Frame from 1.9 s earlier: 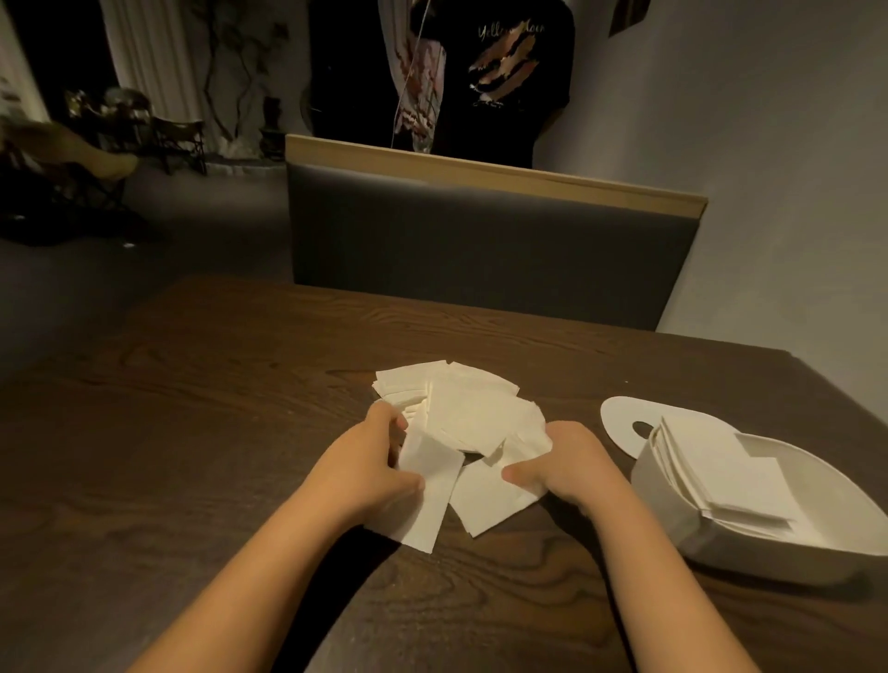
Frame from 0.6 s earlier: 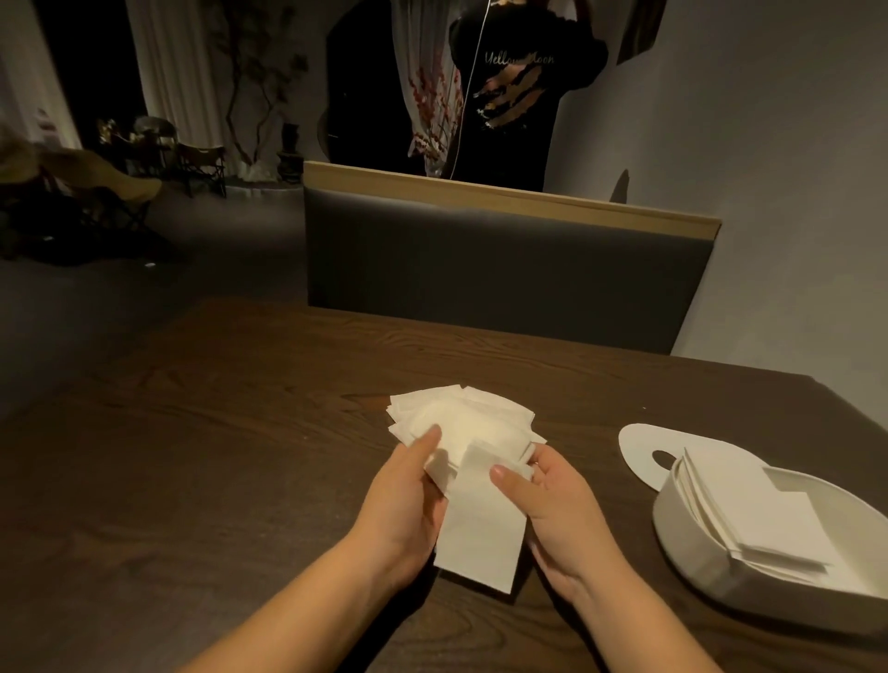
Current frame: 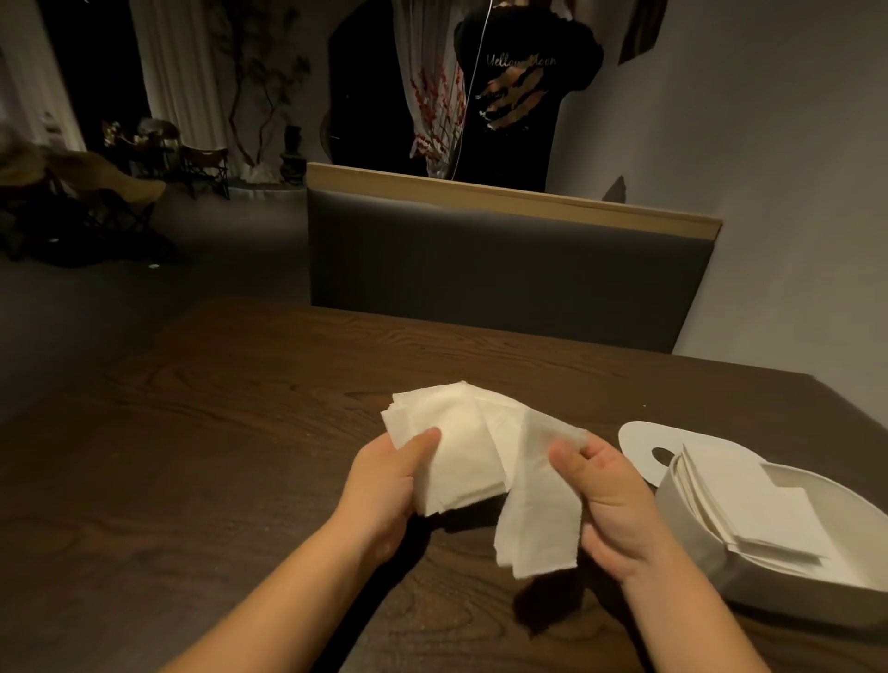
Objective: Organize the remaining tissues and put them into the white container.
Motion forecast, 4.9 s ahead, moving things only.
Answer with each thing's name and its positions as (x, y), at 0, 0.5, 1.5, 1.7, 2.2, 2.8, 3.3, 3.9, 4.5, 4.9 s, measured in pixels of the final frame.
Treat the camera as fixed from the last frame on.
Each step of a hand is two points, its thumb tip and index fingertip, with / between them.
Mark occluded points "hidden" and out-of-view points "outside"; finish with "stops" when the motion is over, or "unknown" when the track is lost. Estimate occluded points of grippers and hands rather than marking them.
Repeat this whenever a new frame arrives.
stack of white folded tissues: (493, 472) (499, 506) (547, 503) (553, 504) (543, 512) (549, 512) (549, 509) (556, 518) (573, 493) (550, 498)
left hand: (437, 433)/(449, 422) (479, 448)/(500, 458) (512, 491)/(507, 442) (519, 520)/(526, 442) (500, 503)/(517, 440) (526, 532)/(528, 435) (529, 547)/(529, 426) (531, 504)/(530, 496) (605, 504)/(603, 490) (567, 465)/(572, 444)
right hand: (548, 469)/(530, 446) (509, 448)/(495, 457) (573, 513)/(574, 489) (554, 531)/(566, 482) (550, 531)/(564, 477) (559, 518)/(572, 466) (553, 520)/(563, 466) (570, 527)/(576, 486) (563, 485)/(557, 463) (567, 465)/(577, 430)

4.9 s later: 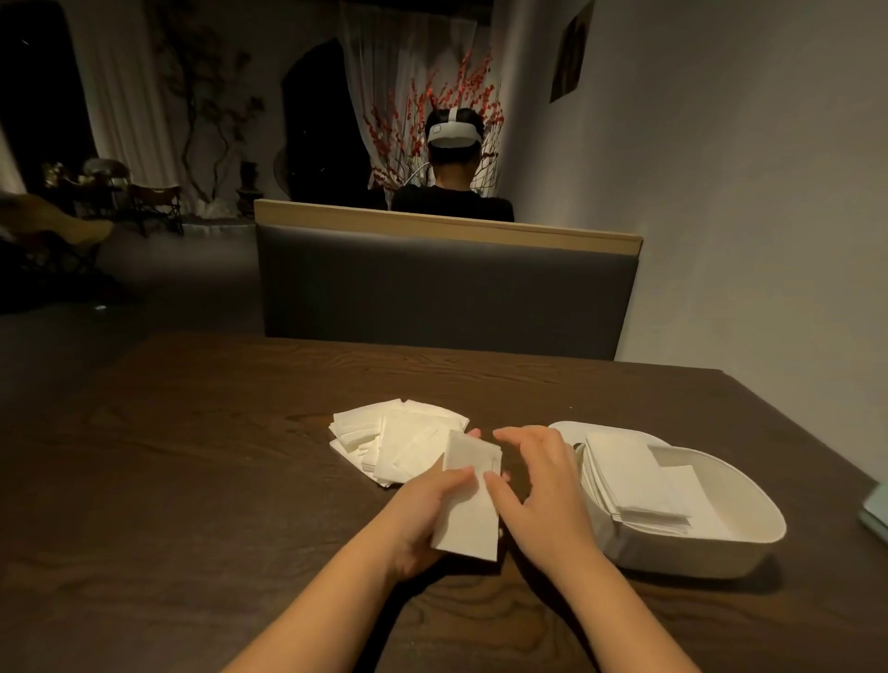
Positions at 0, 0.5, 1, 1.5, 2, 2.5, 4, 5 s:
stack of white folded tissues: (469, 497) (468, 518) (474, 509) (617, 414) (711, 477) (684, 498) stops
stack of white folded tissues: hidden hidden hidden (418, 453) (418, 453) (418, 453) (437, 488) (443, 490)
left hand: (481, 465)/(489, 447) (493, 480)/(502, 467) (493, 478)/(504, 470) (599, 388)/(612, 396) (673, 453)/(656, 416) (669, 483)/(649, 444) (393, 462)/(374, 427) (391, 464)/(379, 436)
right hand: (482, 466)/(489, 432) (488, 471)/(486, 466) (489, 463)/(484, 431) (613, 401)/(602, 404) (719, 466)/(714, 455) (700, 487)/(685, 491) (462, 468)/(495, 435) (472, 471)/(485, 469)

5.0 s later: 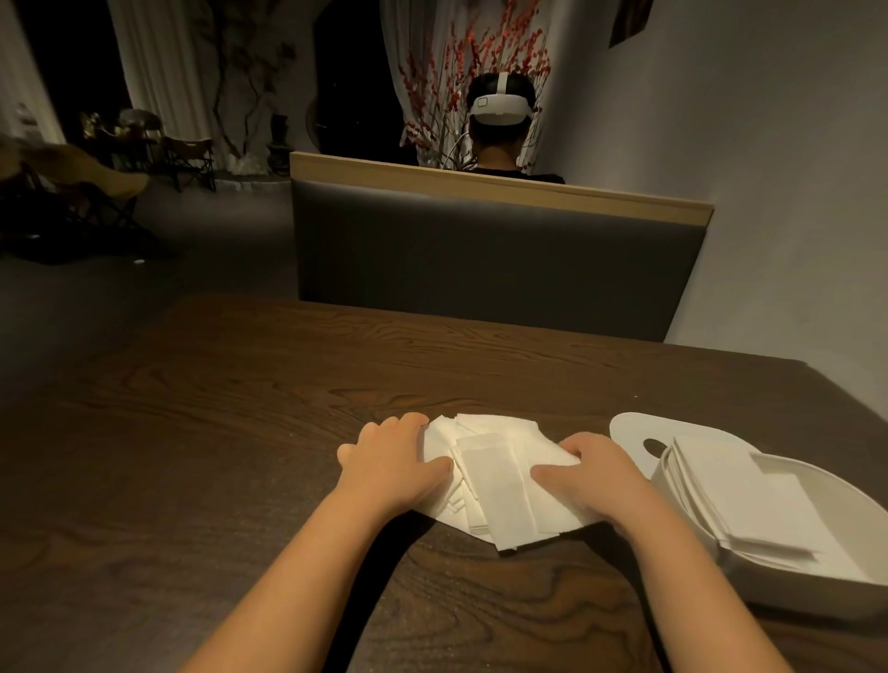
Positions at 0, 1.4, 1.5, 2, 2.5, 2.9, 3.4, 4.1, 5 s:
stack of white folded tissues: (499, 482) (503, 453) (498, 459) (431, 421) (480, 441) (481, 455) (467, 428) (577, 532) (579, 553)
left hand: (445, 450)/(429, 417) (480, 425)/(504, 430) (467, 404)/(510, 430) (430, 414)/(442, 414) (452, 411)/(482, 419) (486, 418)/(506, 433) (461, 414)/(485, 409) (552, 531)/(542, 465) (549, 572)/(563, 462)
right hand: (534, 464)/(547, 462) (523, 406)/(520, 396) (502, 419)/(503, 409) (554, 497)/(502, 471) (502, 432)/(496, 436) (490, 441)/(498, 455) (475, 459)/(475, 433) (595, 541)/(603, 519) (602, 561)/(594, 517)

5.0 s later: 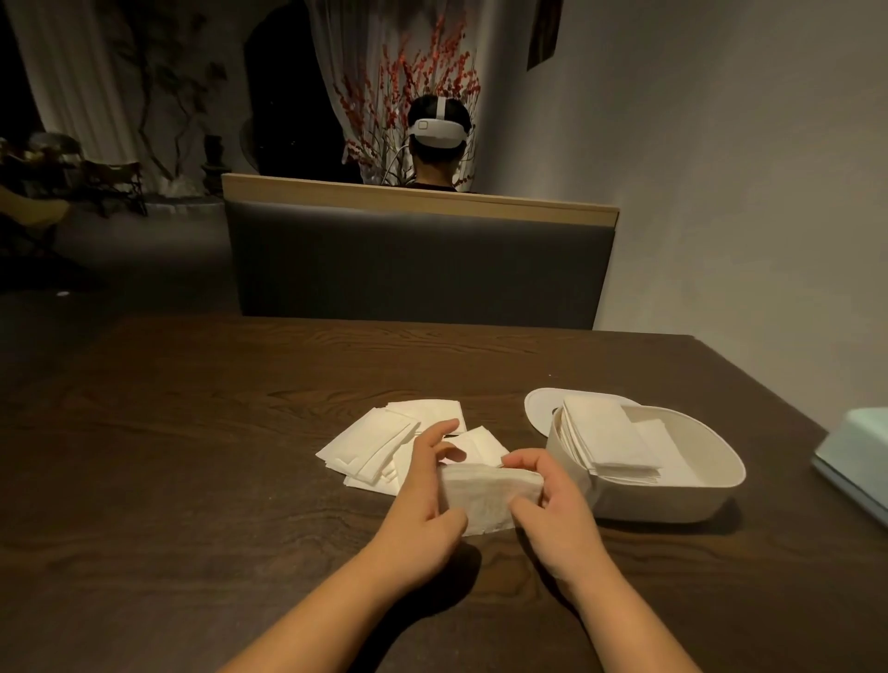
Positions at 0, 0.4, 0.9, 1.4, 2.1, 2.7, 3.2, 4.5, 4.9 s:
stack of white folded tissues: (487, 497) (491, 494) (493, 485) (520, 470) (487, 478) (506, 461) (647, 380) (670, 448) (670, 448)
left hand: (459, 512)/(465, 421) (442, 501)/(463, 428) (469, 475)/(468, 467) (557, 481)/(552, 461) (492, 434)/(525, 454) (517, 419)/(531, 424) (617, 342)/(622, 348) (538, 381)/(557, 378) (395, 415)/(391, 382)
right hand: (508, 504)/(499, 467) (514, 495)/(505, 462) (511, 491)/(507, 466) (507, 461)/(504, 440) (494, 428)/(493, 426) (530, 402)/(517, 376) (650, 368)/(643, 373) (537, 378)/(528, 378) (458, 403)/(454, 401)

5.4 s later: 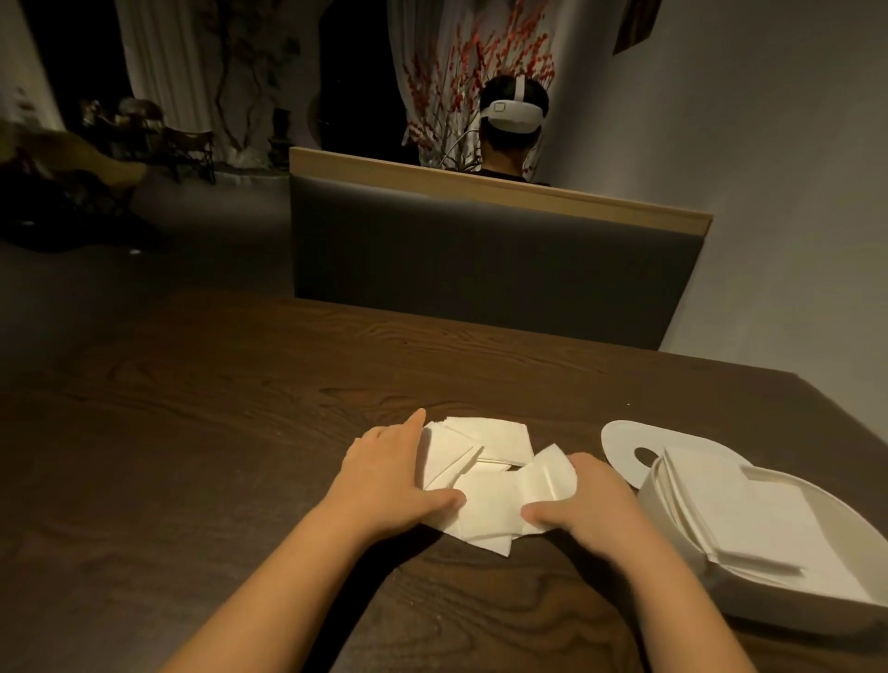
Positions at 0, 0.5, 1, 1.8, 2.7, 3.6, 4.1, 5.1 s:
stack of white folded tissues: (520, 494) (535, 453) (488, 488) (477, 470) (570, 557) (552, 559) (556, 563) (800, 541)
left hand: (464, 489)/(424, 401) (472, 443)/(450, 395) (463, 440)/(481, 438) (470, 449)/(492, 439) (527, 566)/(548, 486) (504, 554)/(517, 535) (506, 558)/(513, 543) (763, 524)/(734, 519)
right hand: (517, 506)/(545, 475) (551, 434)/(555, 412) (505, 459)/(513, 459) (493, 477)/(490, 476) (569, 558)/(570, 518) (584, 569)/(584, 539) (590, 566)/(592, 542) (797, 525)/(797, 493)

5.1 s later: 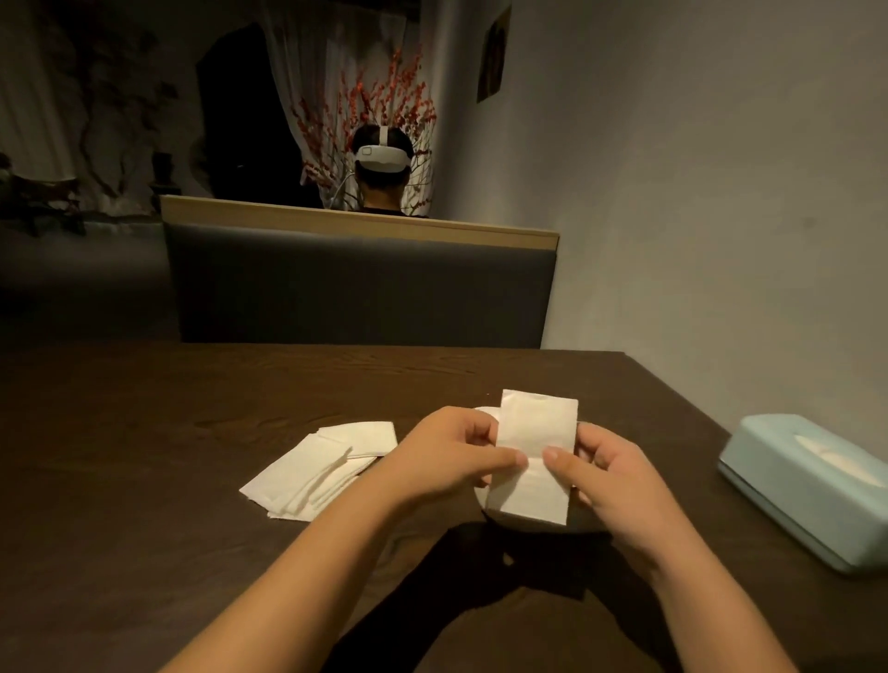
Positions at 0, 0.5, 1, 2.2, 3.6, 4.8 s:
stack of white folded tissues: (534, 455) (609, 440) (580, 462) (572, 466) stops
stack of white folded tissues: (340, 450) (340, 450) (340, 450) (340, 450) (364, 453) (334, 468)
left hand: (524, 453)/(515, 456) (540, 431)/(545, 410) (541, 448)/(538, 416) (289, 420)/(285, 457) (312, 442)/(318, 440) (324, 442)/(350, 439)
right hand: (541, 447)/(537, 424) (619, 435)/(611, 426) (596, 452)/(592, 448) (374, 439)/(364, 431) (395, 439)/(395, 446) (343, 468)/(343, 437)

